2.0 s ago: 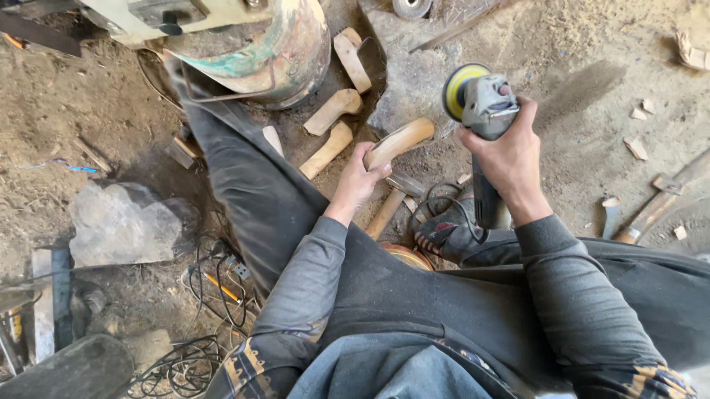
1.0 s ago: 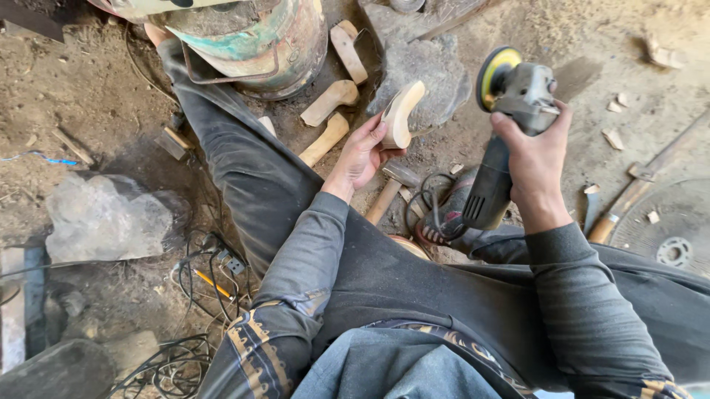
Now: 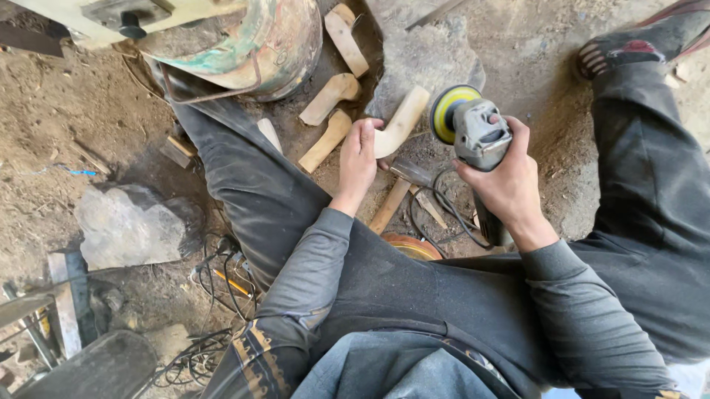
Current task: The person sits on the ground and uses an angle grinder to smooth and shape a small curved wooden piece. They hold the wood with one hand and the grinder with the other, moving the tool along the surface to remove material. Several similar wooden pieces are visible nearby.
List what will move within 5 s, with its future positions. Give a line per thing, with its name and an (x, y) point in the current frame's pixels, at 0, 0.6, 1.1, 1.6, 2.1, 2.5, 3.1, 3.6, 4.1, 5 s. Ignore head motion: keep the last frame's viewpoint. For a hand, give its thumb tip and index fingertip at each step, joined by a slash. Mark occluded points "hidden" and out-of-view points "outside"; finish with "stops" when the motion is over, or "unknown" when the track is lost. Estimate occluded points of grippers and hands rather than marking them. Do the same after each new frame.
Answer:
angle grinder with yellow disc: (480, 142) (448, 153) (447, 156) (472, 137) (463, 139) (436, 162) (463, 137) (456, 141) (433, 160) (428, 159)
left hand: (368, 125)/(381, 126) (379, 111)/(390, 124) (379, 114)/(389, 126) (380, 115)/(388, 128) (378, 112)/(386, 125) (377, 112)/(386, 124) (374, 111)/(382, 126) stops
right hand: (457, 163)/(507, 119) (434, 182)/(473, 130) (433, 183)/(472, 133) (453, 163)/(498, 118) (446, 166)/(488, 119) (424, 190)/(461, 138) (447, 163)/(488, 118) (439, 168)/(481, 121) (423, 188)/(458, 137) (421, 188)/(455, 137)

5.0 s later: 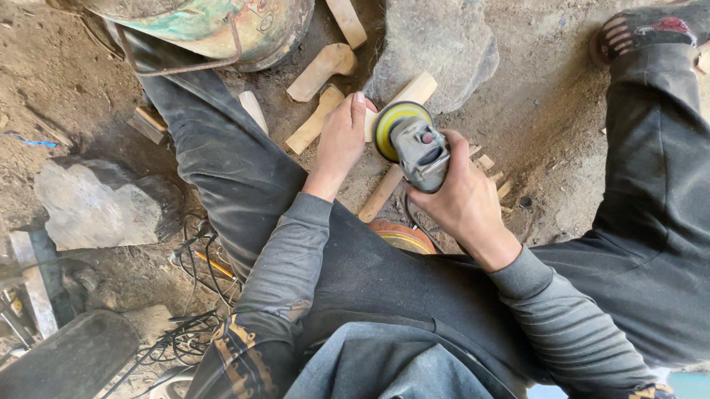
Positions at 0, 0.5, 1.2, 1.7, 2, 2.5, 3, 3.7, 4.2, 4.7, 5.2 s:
angle grinder with yellow disc: (422, 154) (501, 100) (442, 125) (449, 124) (463, 109) (469, 111) (443, 130) (496, 95) (457, 124) (447, 129) (459, 121)
curved wooden handle piece: (399, 105) (405, 113) (390, 115) (392, 120) (402, 118) (403, 120) (390, 123) (409, 111) (396, 119) (390, 122) (397, 118)
left hand: (360, 95)/(369, 109) (371, 101)/(370, 102) (384, 131)/(372, 101) (385, 132)/(373, 102) (386, 135)/(378, 105) (388, 113)/(388, 111) (379, 101)/(374, 117) (378, 100)/(369, 114) stops
right hand: (413, 186)/(453, 130) (468, 122)/(533, 76) (421, 160)/(474, 104) (428, 157)/(480, 102) (444, 143)/(496, 86) (443, 142)/(502, 89) (421, 163)/(476, 109) (464, 127)/(526, 75) (438, 155)/(490, 103) (428, 159)/(482, 107) (438, 155)/(490, 101)

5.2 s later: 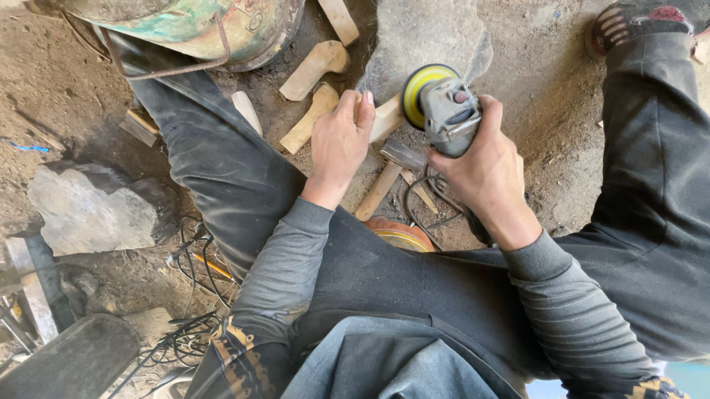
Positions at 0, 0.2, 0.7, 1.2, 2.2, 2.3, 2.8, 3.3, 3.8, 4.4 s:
angle grinder with yellow disc: (450, 117) (466, 102) (486, 88) (453, 106) (507, 85) (509, 93) (519, 102) (469, 109) (447, 120) (479, 102)
curved wooden handle piece: (388, 115) (394, 112) (400, 110) (388, 116) (389, 88) (390, 84) (405, 86) (397, 97) (391, 101) (403, 88)
left hand: (371, 96)/(361, 111) (371, 96)/(361, 110) (369, 94)/(361, 108) (368, 94)/(359, 109) (375, 101)/(356, 88) (380, 104)/(361, 82) (382, 106)/(379, 91) (384, 107)/(389, 112) (384, 101)/(391, 93) (384, 103)/(387, 90)
right hand: (430, 152)/(482, 96) (443, 136)/(497, 81) (455, 106)/(518, 63) (429, 134)/(484, 84) (474, 98)/(540, 60) (478, 107)/(542, 72) (487, 118)/(554, 77) (450, 143)/(504, 82) (431, 153)/(477, 92) (454, 136)/(510, 83)

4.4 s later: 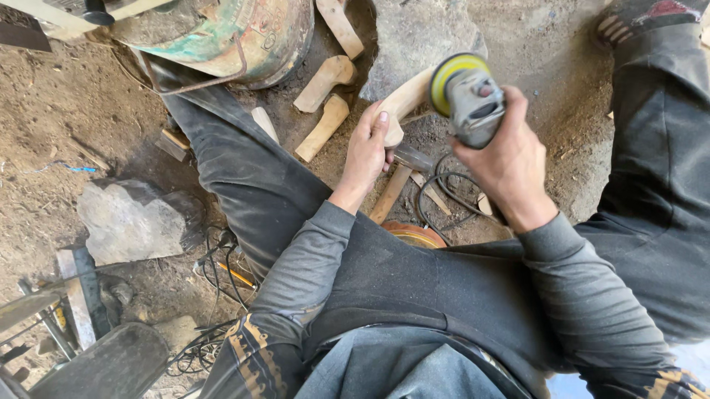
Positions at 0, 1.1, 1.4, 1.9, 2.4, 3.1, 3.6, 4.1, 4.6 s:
angle grinder with yellow disc: (475, 109) (444, 128) (460, 117) (450, 126) (480, 106) (456, 118) (446, 125) (538, 97) (520, 111)
curved wooden handle piece: (404, 101) (396, 110) (401, 103) (398, 109) (408, 97) (399, 103) (396, 108) (419, 100) (428, 105)
left hand: (386, 116)/(390, 104) (381, 111)/(389, 97) (384, 114)/(389, 98) (385, 115)/(387, 98) (384, 114)/(388, 99) (383, 111)/(385, 99) (385, 113)/(386, 99) (415, 135)/(391, 105) (433, 140)/(409, 107)
right hand: (453, 143)/(503, 89) (432, 160)/(473, 104) (444, 149)/(492, 95) (436, 158)/(482, 103) (456, 135)/(510, 88) (440, 149)/(486, 95) (434, 156)/(479, 102) (507, 106)/(571, 75) (496, 118)/(555, 89)

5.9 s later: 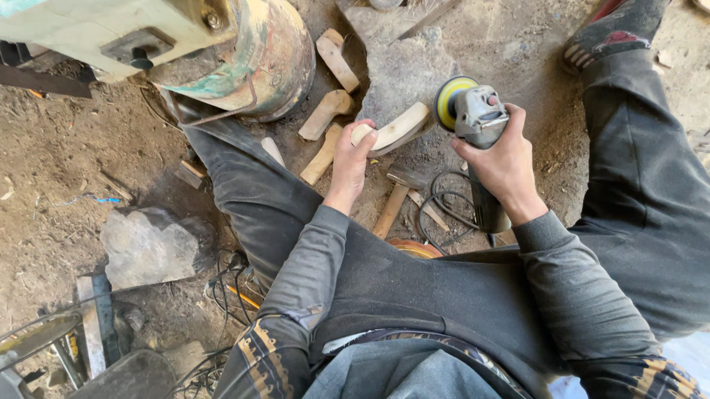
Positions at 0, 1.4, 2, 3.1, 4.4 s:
angle grinder with yellow disc: (480, 126) (472, 122) (420, 159) (422, 156) (450, 130)
left hand: (374, 132)/(370, 122) (364, 122)/(372, 131) (363, 122)/(371, 131) (364, 121)/(372, 130) (372, 120)/(368, 126)
right hand: (455, 141)/(505, 105) (451, 145)/(495, 103) (413, 188)/(448, 138) (414, 186)/(451, 135) (434, 160)/(476, 114)

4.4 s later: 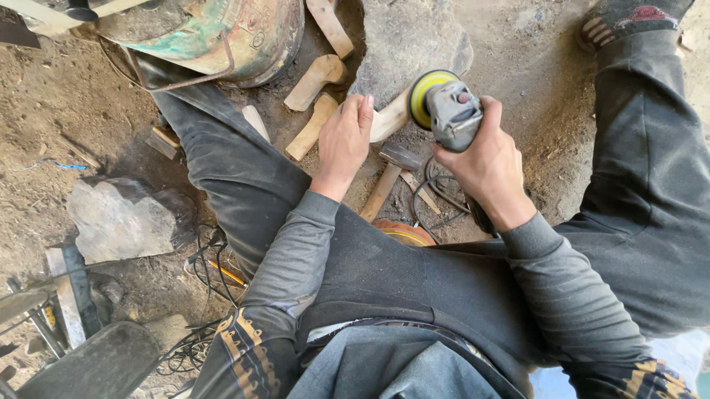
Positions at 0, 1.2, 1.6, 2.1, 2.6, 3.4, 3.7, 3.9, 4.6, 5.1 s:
angle grinder with yellow disc: (454, 115) (421, 140) (457, 108) (465, 107) (434, 130) (446, 123) (421, 136) (433, 129) (427, 132) (459, 112)
curved wooden handle piece: (390, 116) (380, 124) (391, 122) (389, 121) (378, 129) (382, 127) (373, 130) (379, 129) (375, 131) (393, 121)
left hand: (371, 100)/(365, 105) (359, 100)/(361, 119) (359, 100)/(359, 115) (356, 99)/(353, 118) (357, 99)/(353, 117) (358, 100)/(353, 116) (360, 100)/(353, 117) (361, 100)/(353, 116) (365, 101)/(356, 114) (367, 101)/(356, 115)
right hand: (435, 147)/(483, 99) (411, 170)/(453, 118) (439, 138)/(489, 90) (442, 133)/(495, 88) (418, 162)/(461, 112) (428, 151)/(474, 103) (406, 169)/(449, 115) (417, 160)/(463, 109) (412, 164)/(458, 113) (441, 142)/(490, 93)

